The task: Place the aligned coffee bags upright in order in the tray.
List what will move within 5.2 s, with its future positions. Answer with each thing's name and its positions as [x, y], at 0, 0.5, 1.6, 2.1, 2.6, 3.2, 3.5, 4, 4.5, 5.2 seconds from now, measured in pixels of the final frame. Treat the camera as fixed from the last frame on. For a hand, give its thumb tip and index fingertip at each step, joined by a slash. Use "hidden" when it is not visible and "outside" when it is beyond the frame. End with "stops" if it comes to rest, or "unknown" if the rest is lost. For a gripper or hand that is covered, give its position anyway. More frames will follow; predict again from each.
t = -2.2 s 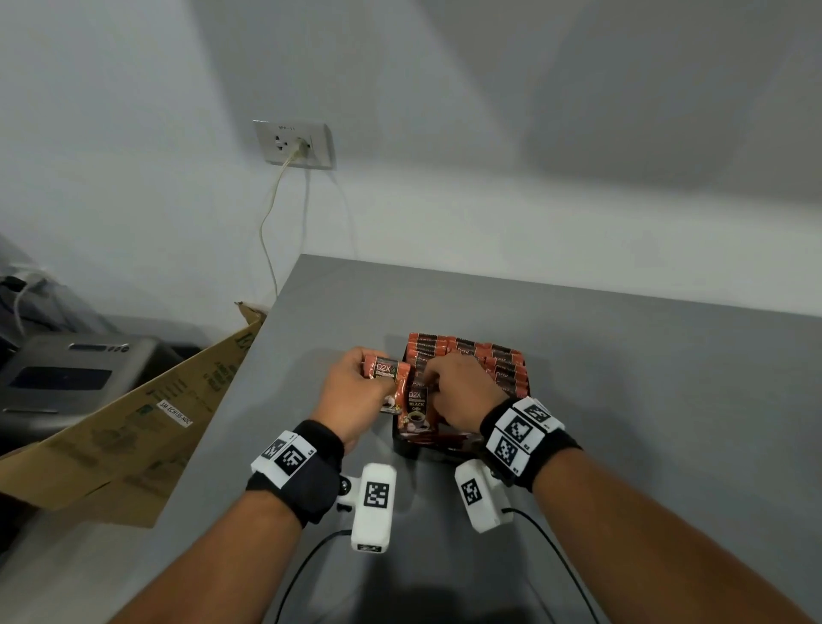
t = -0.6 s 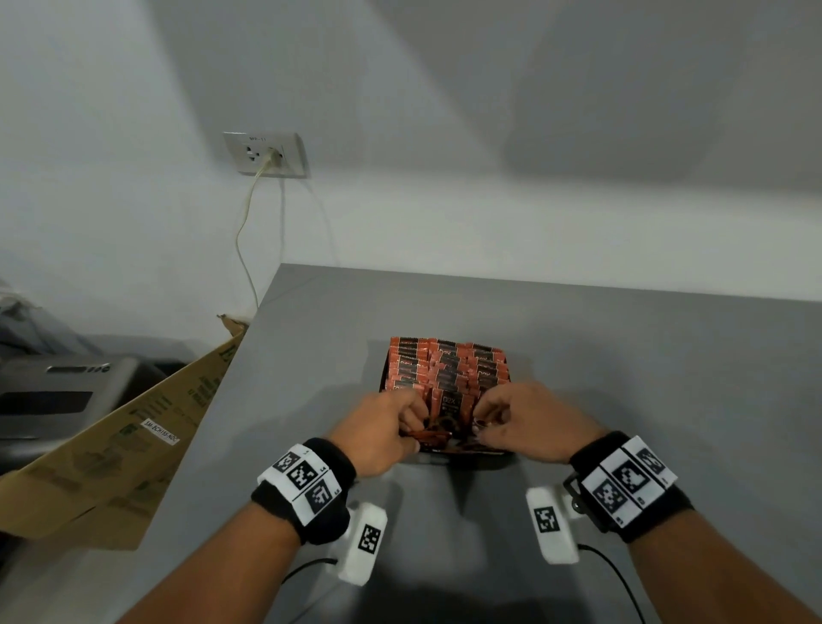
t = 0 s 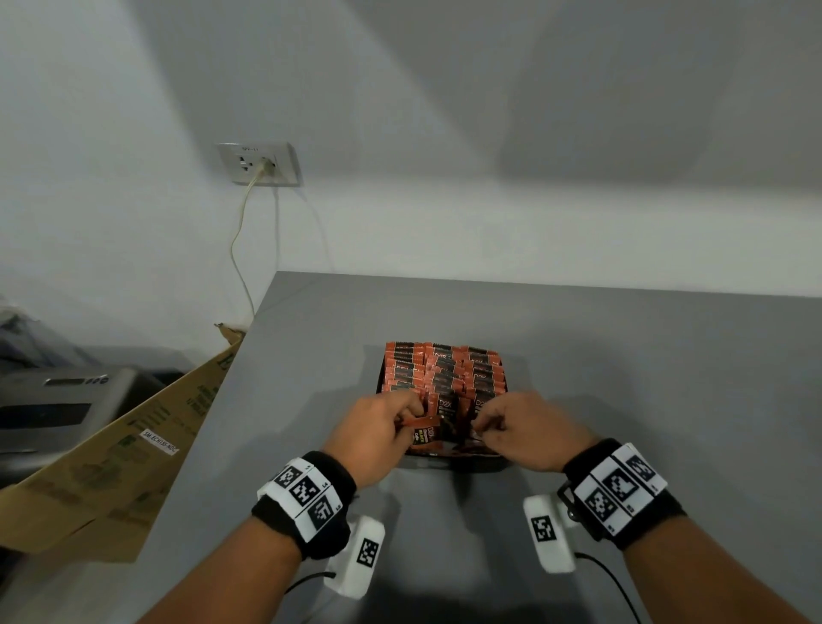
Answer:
bunch of orange coffee bags: [419, 428] [413, 419] [411, 418] [424, 386] [430, 394] [420, 377] [417, 366] [413, 369] [420, 370] [409, 366]
orange and black coffee bag: hidden hidden [484, 419] [455, 378] [438, 399] [453, 354] [460, 383] [466, 361] [479, 355] [469, 370]
left hand: [411, 428]/[427, 419] [397, 421]/[412, 407] [398, 413]/[414, 401] [423, 379]/[427, 371] [445, 386]/[457, 371] [438, 349]/[444, 342] [440, 365]/[441, 343] [438, 374]/[441, 350] [429, 370]/[433, 349] [434, 374]/[420, 338]
right hand: [482, 430]/[469, 432] [464, 439]/[477, 447] [490, 427]/[484, 424] [461, 382]/[447, 352] [420, 433]/[417, 338] [458, 355]/[457, 348] [446, 398]/[444, 387] [474, 361]/[469, 346] [479, 350]/[462, 342] [470, 367]/[452, 359]

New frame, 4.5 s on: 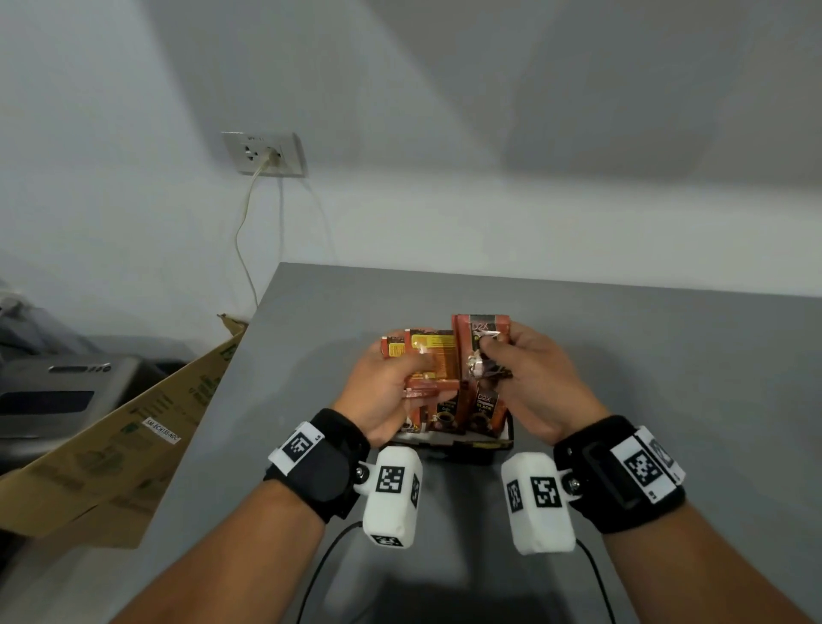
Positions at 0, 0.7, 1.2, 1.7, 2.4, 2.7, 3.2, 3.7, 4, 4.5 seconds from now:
bunch of orange coffee bags: [423, 362] [412, 357] [423, 355] [438, 355] [437, 361] [422, 362] [391, 362] [397, 380] [418, 368] [376, 370]
orange and black coffee bag: [482, 347] [472, 361] [487, 356] [470, 357] [452, 364] [447, 359] [485, 409] [485, 411] hidden hidden
orange and black coffee bag: hidden hidden hidden hidden hidden hidden hidden hidden [440, 370] [438, 401]
left hand: [432, 361]/[437, 341] [437, 365]/[423, 330] [412, 360]/[435, 348] [443, 363]/[428, 326] [452, 369]/[464, 337] [446, 368]/[436, 322] [412, 365]/[405, 340] [411, 395]/[417, 359] [448, 402]/[440, 352] [396, 372]/[391, 357]
right hand: [482, 342]/[466, 333] [473, 359]/[456, 350] [487, 357]/[473, 353] [458, 367]/[440, 346] [430, 410]/[418, 323] [439, 352]/[439, 314] [497, 402]/[488, 394] [490, 407]/[480, 388] [459, 374]/[450, 353] [456, 396]/[440, 393]

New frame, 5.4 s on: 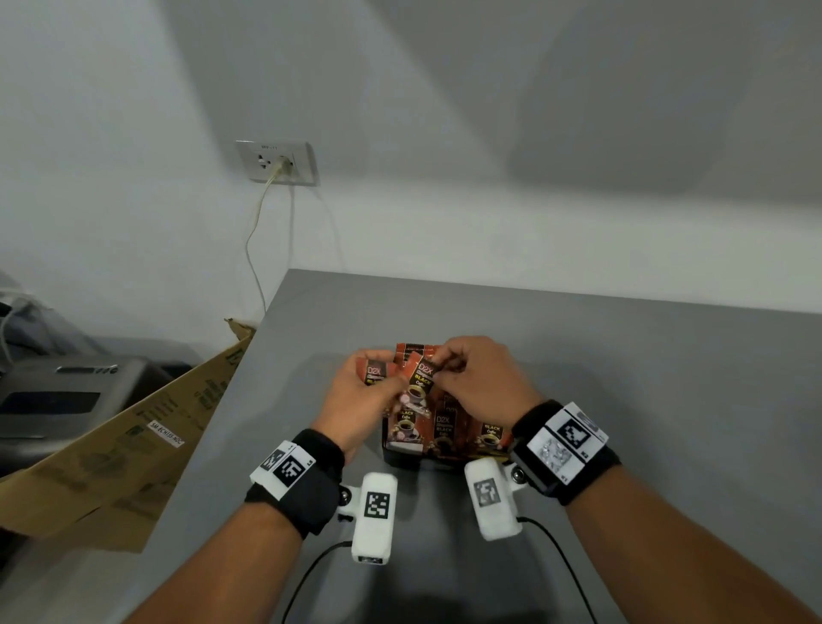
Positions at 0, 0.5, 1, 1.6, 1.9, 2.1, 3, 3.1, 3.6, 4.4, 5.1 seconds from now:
bunch of orange coffee bags: [378, 377] [357, 392] [373, 396] hidden hidden hidden hidden hidden hidden hidden hidden
orange and black coffee bag: [419, 383] [409, 414] [409, 422] hidden hidden hidden hidden hidden hidden hidden hidden
bunch of orange coffee bags: hidden hidden hidden hidden hidden hidden [467, 429] [482, 407] [458, 372] [457, 382] [448, 380]
left hand: [407, 384]/[398, 361] [354, 383]/[363, 369] [366, 394]/[372, 376] [428, 412]/[436, 394] [434, 423]/[438, 394] [431, 425]/[435, 398] [402, 448]/[429, 424] [408, 447]/[431, 423] [457, 367]/[451, 347] [444, 365]/[467, 370] [454, 377]/[465, 345]
right hand: [435, 375]/[429, 372] [438, 399]/[420, 413] [426, 402]/[403, 398] [501, 380]/[488, 382] [506, 401]/[489, 409] [503, 411]/[490, 411] [485, 420]/[473, 430] [498, 402]/[487, 410] [472, 377]/[459, 366] [475, 369]/[472, 347] [439, 423]/[448, 388]

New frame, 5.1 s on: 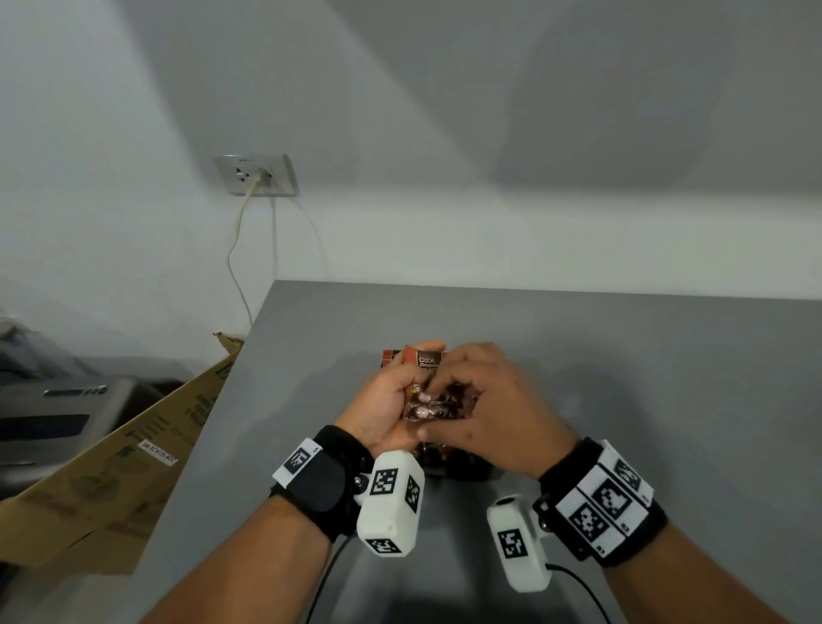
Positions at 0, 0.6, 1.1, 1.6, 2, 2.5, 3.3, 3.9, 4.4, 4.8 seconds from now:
bunch of orange coffee bags: [430, 386] [420, 379] [413, 368] [384, 381] [389, 395] [407, 385] [387, 408] [406, 435] stops
orange and black coffee bag: hidden [477, 364] [457, 365] [475, 417] [476, 440] hidden hidden [479, 441] stops
left hand: [436, 382]/[447, 350] [438, 384]/[438, 358] [420, 348]/[443, 353] [392, 377]/[400, 364] [395, 395]/[401, 371] [433, 417]/[427, 379] [390, 420]/[393, 389] [402, 422]/[416, 411] [402, 410]/[409, 378] [420, 406]/[413, 361]
right hand: [422, 430]/[430, 394] [483, 369]/[488, 322] [460, 370]/[459, 346] [496, 408]/[487, 411] [484, 432]/[474, 417] [440, 404]/[428, 379] [441, 433]/[443, 432] [492, 427]/[483, 418] [483, 406]/[482, 384] [467, 404]/[483, 359]

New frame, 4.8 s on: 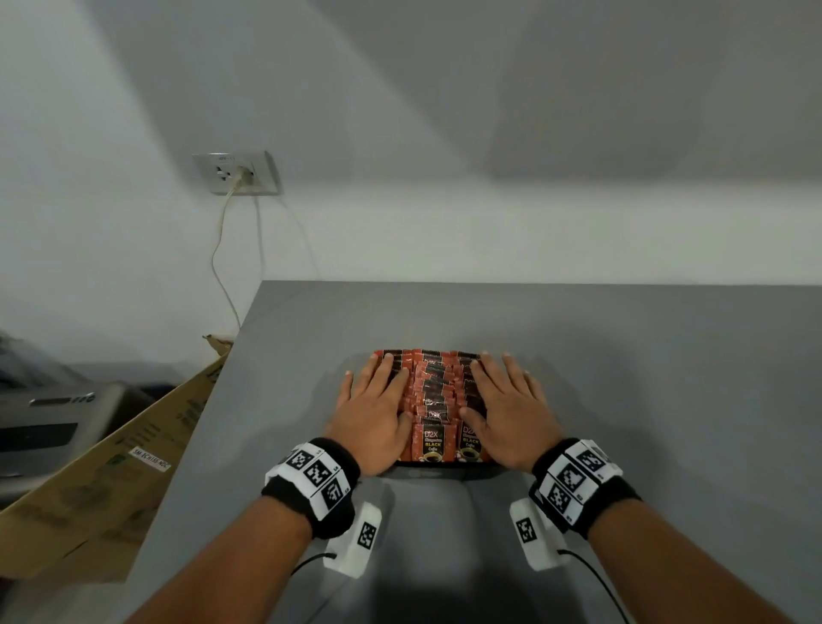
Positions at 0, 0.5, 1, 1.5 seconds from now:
left hand: [413, 407]/[404, 360] [425, 385]/[409, 337] [361, 410]/[375, 390] [376, 394]/[382, 376]
right hand: [461, 403]/[475, 356] [452, 393]/[468, 347] [499, 407]/[490, 405] [511, 396]/[502, 391]

